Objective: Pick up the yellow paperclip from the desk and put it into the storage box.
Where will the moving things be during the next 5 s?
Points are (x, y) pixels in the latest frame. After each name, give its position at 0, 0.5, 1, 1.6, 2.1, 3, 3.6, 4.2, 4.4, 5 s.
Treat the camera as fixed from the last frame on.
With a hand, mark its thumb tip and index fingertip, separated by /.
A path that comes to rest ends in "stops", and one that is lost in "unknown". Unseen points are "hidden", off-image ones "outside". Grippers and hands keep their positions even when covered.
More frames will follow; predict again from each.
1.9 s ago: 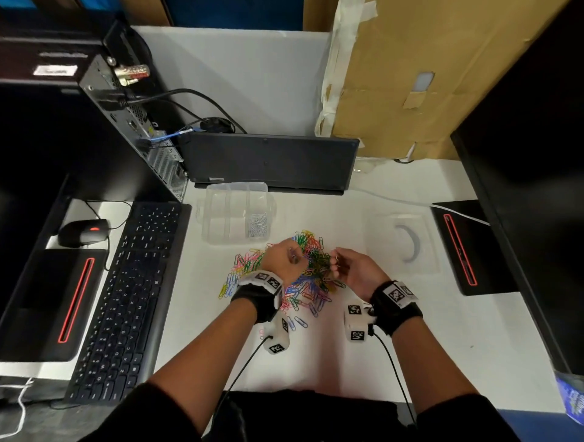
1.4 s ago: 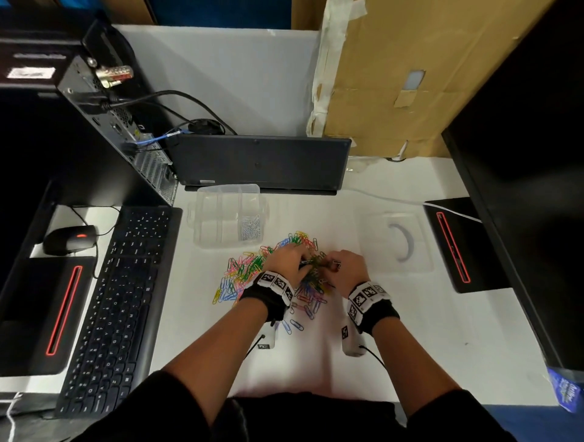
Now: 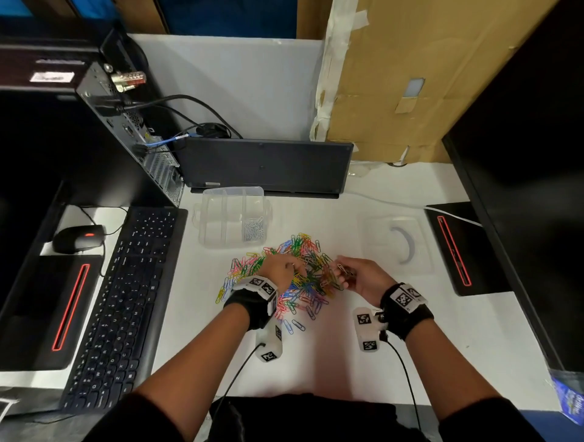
pile of coloured paperclips: (292, 278) (285, 273) (284, 275) (293, 279) (285, 282) (288, 284) (279, 288) (288, 287) (287, 285) (283, 284)
bunch of silver paperclips: (346, 272) (340, 279) (345, 281) (347, 271) (319, 254) (310, 259) (288, 243) (298, 245) (307, 244) (305, 251)
small bunch of silver paperclips: (290, 266) hidden hidden (264, 258) (268, 257) (277, 256) (250, 264) hidden hidden hidden
left hand: (285, 264)/(302, 273) (308, 250)/(312, 261) (315, 265)/(318, 257) (279, 256)/(277, 259) (266, 255)/(260, 269) (292, 255)/(284, 256) (270, 261)/(265, 270) (275, 255)/(278, 251) (274, 256)/(275, 258) (269, 258)/(270, 262)
right hand: (335, 260)/(331, 267) (324, 289)/(325, 282) (333, 287)/(331, 281) (327, 273)/(330, 276) (301, 255)/(302, 260) (301, 248)/(294, 248) (280, 248)/(278, 246) (290, 246)/(288, 252) (293, 243)/(292, 250) (291, 256)/(290, 253)

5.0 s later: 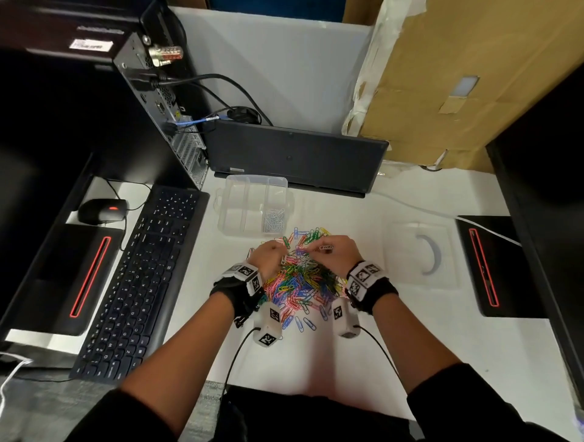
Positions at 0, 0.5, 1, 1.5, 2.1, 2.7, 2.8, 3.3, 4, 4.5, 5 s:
bunch of silver paperclips: (325, 249) (320, 256) (334, 265) (343, 257) (332, 259) (331, 249) (328, 238) (305, 226) (272, 209) hidden hidden
small bunch of silver paperclips: hidden (280, 253) (303, 255) (291, 259) (288, 259) hidden hidden hidden hidden hidden hidden
left hand: (286, 252)/(288, 256) (284, 248)/(295, 246) (310, 258)/(317, 256) (302, 258)/(302, 262) (306, 260)/(305, 262) (278, 238)/(282, 247) (267, 223)/(269, 236) (271, 223)/(279, 209) (260, 257)/(272, 249) (271, 250)/(273, 249) (254, 254)/(263, 246)
right hand: (309, 253)/(309, 250) (306, 262)/(310, 260) (329, 251)/(321, 252) (325, 255)/(322, 256) (311, 258)/(315, 258) (314, 248)/(323, 258) (314, 235)/(327, 254) (288, 214)/(288, 225) (278, 211)/(268, 206) (288, 245)/(291, 241) (294, 246)/(299, 246)

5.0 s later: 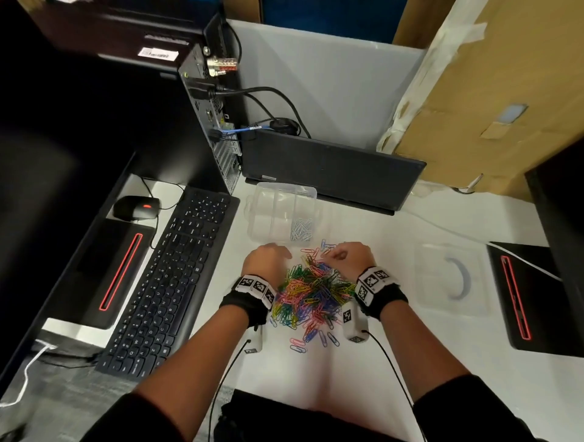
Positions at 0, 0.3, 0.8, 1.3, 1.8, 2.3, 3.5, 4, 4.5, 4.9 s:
few silver paperclips: hidden hidden (320, 258) (324, 263) (328, 269) (337, 253) (337, 246) (305, 272) stops
left hand: (282, 263)/(290, 256) (303, 260)/(310, 253) (294, 266)/(292, 268) (270, 266)/(278, 259) (270, 269)/(285, 271) (289, 276)/(285, 276) (285, 276)/(278, 279) (269, 268)/(267, 272) (256, 280)/(267, 270) (272, 270)/(261, 279)
right hand: (322, 258)/(327, 259) (308, 263)/(313, 262) (317, 263)/(314, 259) (294, 268)/(302, 271) (326, 264)/(318, 263) (333, 240)/(329, 247) (322, 251)/(324, 251) (298, 258)/(294, 265) (282, 272)/(291, 277) (280, 274)/(292, 284)

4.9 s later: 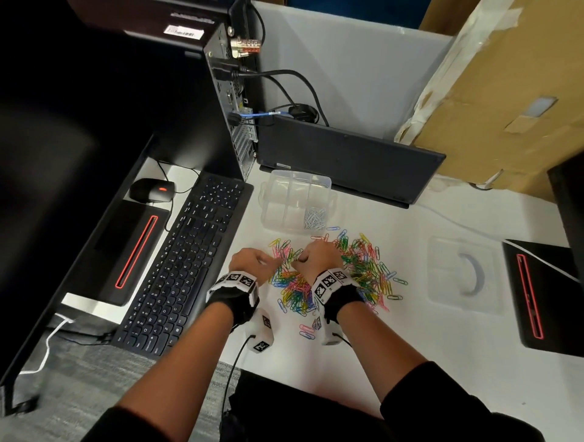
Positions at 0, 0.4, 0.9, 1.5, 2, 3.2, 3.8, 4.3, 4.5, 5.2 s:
pile of coloured paperclips: (319, 276) (319, 278) (317, 281) (317, 279) (323, 278) (322, 282) (336, 279) stops
few silver paperclips: (317, 256) (317, 254) (326, 262) (320, 269) (315, 275) (317, 271) (383, 275) (381, 268) (377, 246) (367, 258)
left hand: (284, 257)/(273, 265) (291, 267)/(287, 269) (287, 259)/(280, 262) (287, 259)/(286, 262) (299, 262)/(293, 267) (292, 277)/(291, 270) (345, 264)/(351, 247) (336, 261)/(337, 260) (328, 246)/(326, 249) (335, 260)/(331, 262)
right hand: (292, 261)/(303, 272) (303, 261)/(306, 265) (319, 248)/(313, 250) (338, 249)/(335, 261) (302, 287)/(307, 279) (308, 276)/(309, 279) (376, 262)/(368, 258) (368, 245)/(375, 259) (362, 247)/(361, 248) (363, 255)/(364, 258)

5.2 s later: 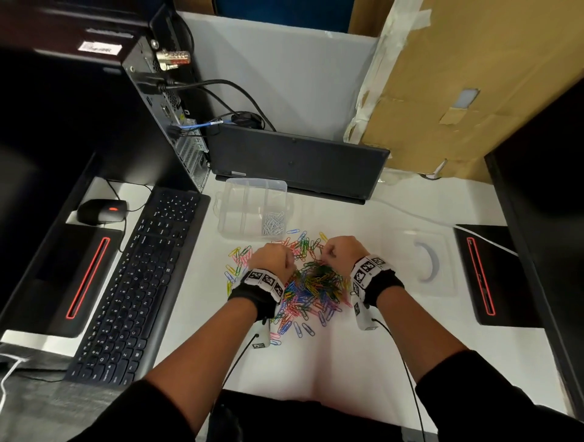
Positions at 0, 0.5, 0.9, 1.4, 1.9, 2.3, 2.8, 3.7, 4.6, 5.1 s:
pile of coloured paperclips: (299, 282) (291, 284) (285, 285) (290, 284) (298, 279) (300, 278) (296, 280) (296, 279) (294, 277) (295, 283)
few silver paperclips: (325, 257) (318, 266) (321, 262) (325, 257) (344, 285) (340, 275) (334, 263) (332, 262) (326, 280) (341, 265)
left hand: (296, 262)/(291, 266) (291, 265)/(286, 264) (274, 257)/(272, 259) (269, 269)/(275, 262) (291, 259)/(297, 258) (299, 262)/(290, 269) (283, 248)/(282, 261) (293, 264)/(303, 259) (302, 266)/(299, 268) (276, 257)/(271, 273)
right hand: (323, 254)/(325, 258) (308, 254)/(301, 251) (286, 264)/(289, 264) (302, 268)/(308, 268) (328, 272)/(327, 278) (327, 253)/(332, 271) (318, 266)/(322, 264) (316, 262)/(320, 268) (315, 295)/(317, 279) (321, 265)/(329, 267)

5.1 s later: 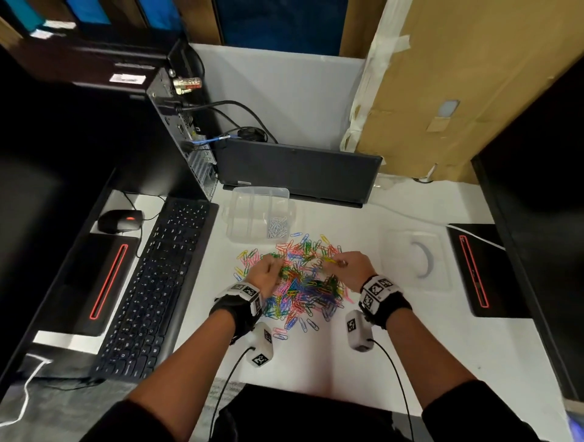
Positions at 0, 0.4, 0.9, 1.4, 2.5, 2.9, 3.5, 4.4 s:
few silver paperclips: (341, 263) (340, 278) (341, 286) (346, 284) (337, 307) (340, 314) (349, 301) hidden
left hand: (281, 257)/(277, 272) (263, 273)/(278, 267) (295, 287)/(293, 283) (287, 275)/(291, 273) (284, 267)/(287, 265) (315, 293)/(305, 295) (294, 277)/(295, 274) (310, 285)/(307, 287)
right hand: (323, 264)/(331, 266) (334, 280)/(329, 282) (326, 291)/(331, 296) (330, 283)/(341, 293) (331, 298)/(329, 296) (336, 286)/(334, 297) (346, 279)/(338, 287) (330, 306)/(343, 314)

